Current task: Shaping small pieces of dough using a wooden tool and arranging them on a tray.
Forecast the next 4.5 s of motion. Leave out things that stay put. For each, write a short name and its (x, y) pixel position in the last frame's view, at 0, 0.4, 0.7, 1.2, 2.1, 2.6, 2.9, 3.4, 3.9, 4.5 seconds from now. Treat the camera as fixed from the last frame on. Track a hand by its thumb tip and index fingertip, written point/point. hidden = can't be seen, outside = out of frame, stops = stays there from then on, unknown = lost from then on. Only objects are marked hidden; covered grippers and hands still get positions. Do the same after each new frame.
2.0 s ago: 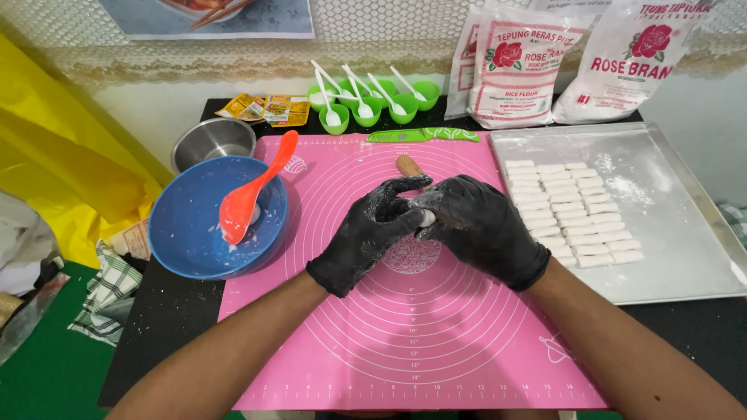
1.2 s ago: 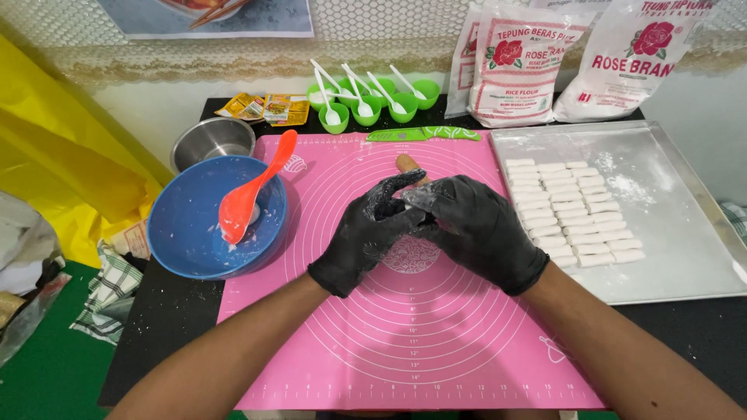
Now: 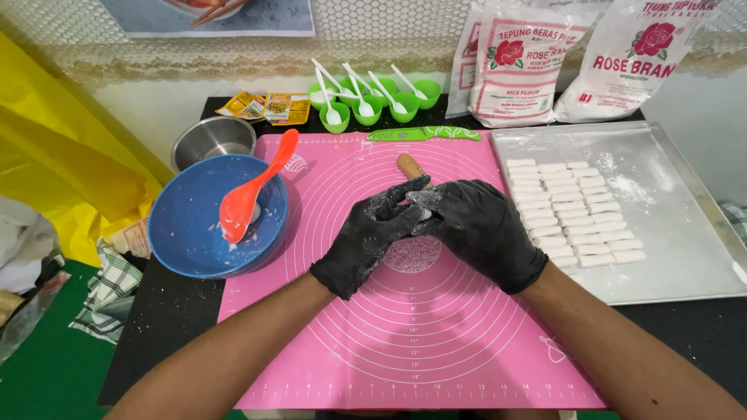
right hand: (420, 221)/(426, 201) (421, 214)/(424, 201) (418, 216)/(424, 194) (412, 222)/(419, 199) (414, 215)/(422, 198) (424, 212)/(434, 200) (411, 214)/(423, 198) (415, 220)/(426, 205) (414, 212)/(421, 188) (408, 208)/(422, 183)

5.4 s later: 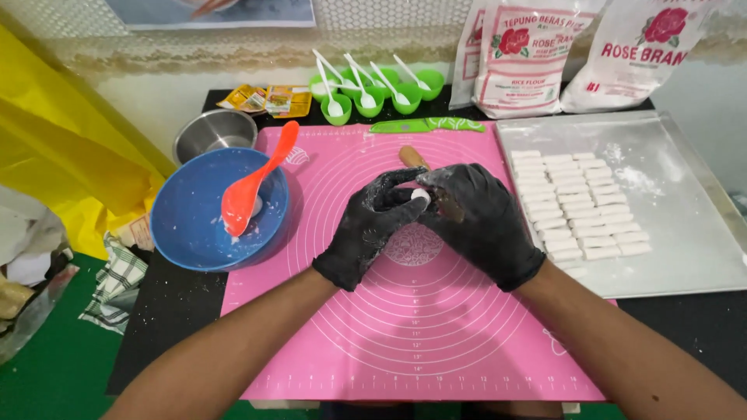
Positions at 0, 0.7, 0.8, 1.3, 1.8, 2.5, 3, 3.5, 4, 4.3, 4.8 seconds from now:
left hand: (424, 195)/(420, 167) (421, 190)/(427, 168) (423, 188)/(426, 165) (432, 196)/(427, 182) (422, 186)/(420, 168) (424, 194)/(422, 167) (421, 187)/(428, 174) (423, 189)/(430, 172) (421, 192)/(420, 161) (430, 194)/(431, 169) (424, 194)/(424, 173)
right hand: (406, 205)/(424, 180) (417, 208)/(432, 196) (413, 201)/(422, 178) (417, 210)/(432, 192) (409, 209)/(422, 179) (399, 209)/(420, 183) (423, 202)/(435, 192) (418, 212)/(426, 197) (415, 212)/(422, 193) (417, 215)/(416, 192) (413, 216)/(425, 191)

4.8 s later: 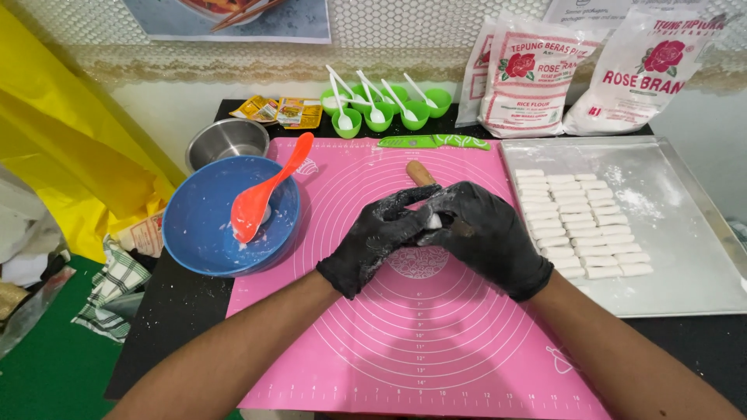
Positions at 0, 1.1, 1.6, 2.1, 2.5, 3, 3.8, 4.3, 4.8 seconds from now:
left hand: (432, 209)/(432, 189) (433, 213)/(436, 184) (430, 208)/(439, 184) (426, 211)/(433, 188) (445, 228)/(434, 191) (429, 212)/(431, 184) (433, 216)/(439, 197) (411, 196)/(436, 189) (428, 206)/(429, 188)
right hand: (420, 230)/(432, 206) (414, 230)/(427, 201) (429, 229)/(437, 206) (429, 224)/(436, 212) (435, 231)/(447, 222) (424, 226)/(430, 202) (424, 231)/(432, 211) (429, 225)/(440, 212) (429, 225)/(439, 214)

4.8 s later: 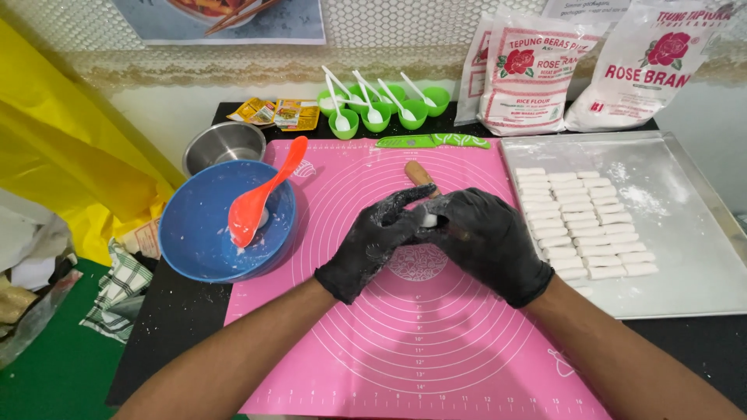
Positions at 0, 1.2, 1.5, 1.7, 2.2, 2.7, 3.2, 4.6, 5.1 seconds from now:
small white dough piece: (430, 219) (432, 219) (434, 222) (438, 228) (431, 222) (425, 216) (428, 215) (427, 214) (418, 209)
left hand: (425, 208)/(427, 189) (435, 217)/(432, 185) (429, 211)/(434, 184) (433, 221)/(435, 187) (431, 217)/(429, 187) (433, 216)/(428, 183) (435, 217)/(427, 181) (425, 209)/(423, 179) (423, 208)/(418, 175)
right hand: (427, 227)/(438, 215) (416, 223)/(427, 202) (423, 229)/(430, 211) (424, 236)/(434, 217) (421, 233)/(431, 210) (415, 225)/(425, 202) (415, 229)/(425, 202) (418, 224)/(429, 198) (417, 220)/(428, 193)

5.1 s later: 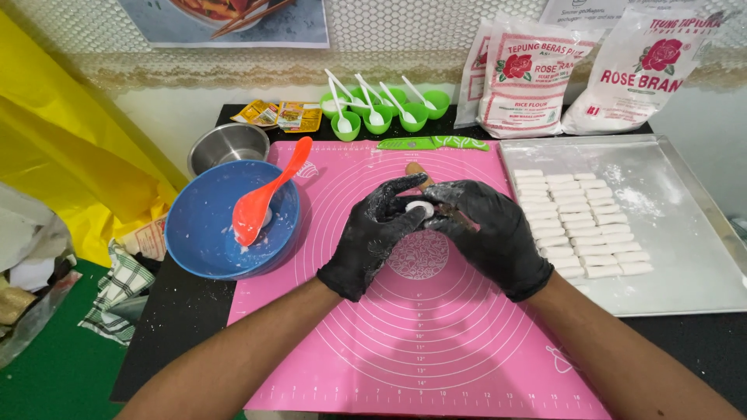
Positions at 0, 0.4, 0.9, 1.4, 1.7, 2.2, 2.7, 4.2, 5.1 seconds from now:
right hand: (419, 219)/(430, 193) (423, 216)/(426, 196) (439, 206)/(433, 196) (434, 207)/(432, 197) (424, 217)/(431, 191) (431, 209)/(436, 194) (432, 218)/(433, 206) (407, 235)/(430, 194) (419, 232)/(426, 200)

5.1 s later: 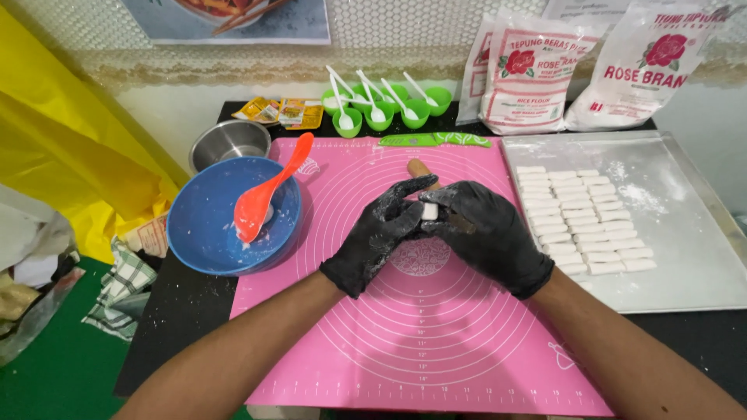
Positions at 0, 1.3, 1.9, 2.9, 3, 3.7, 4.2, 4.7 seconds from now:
left hand: (423, 200)/(428, 175) (433, 206)/(433, 181) (436, 200)/(432, 176) (421, 202)/(420, 172) (422, 202)/(420, 170) (427, 210)/(422, 175) (432, 213)/(423, 172) (435, 210)/(432, 178)

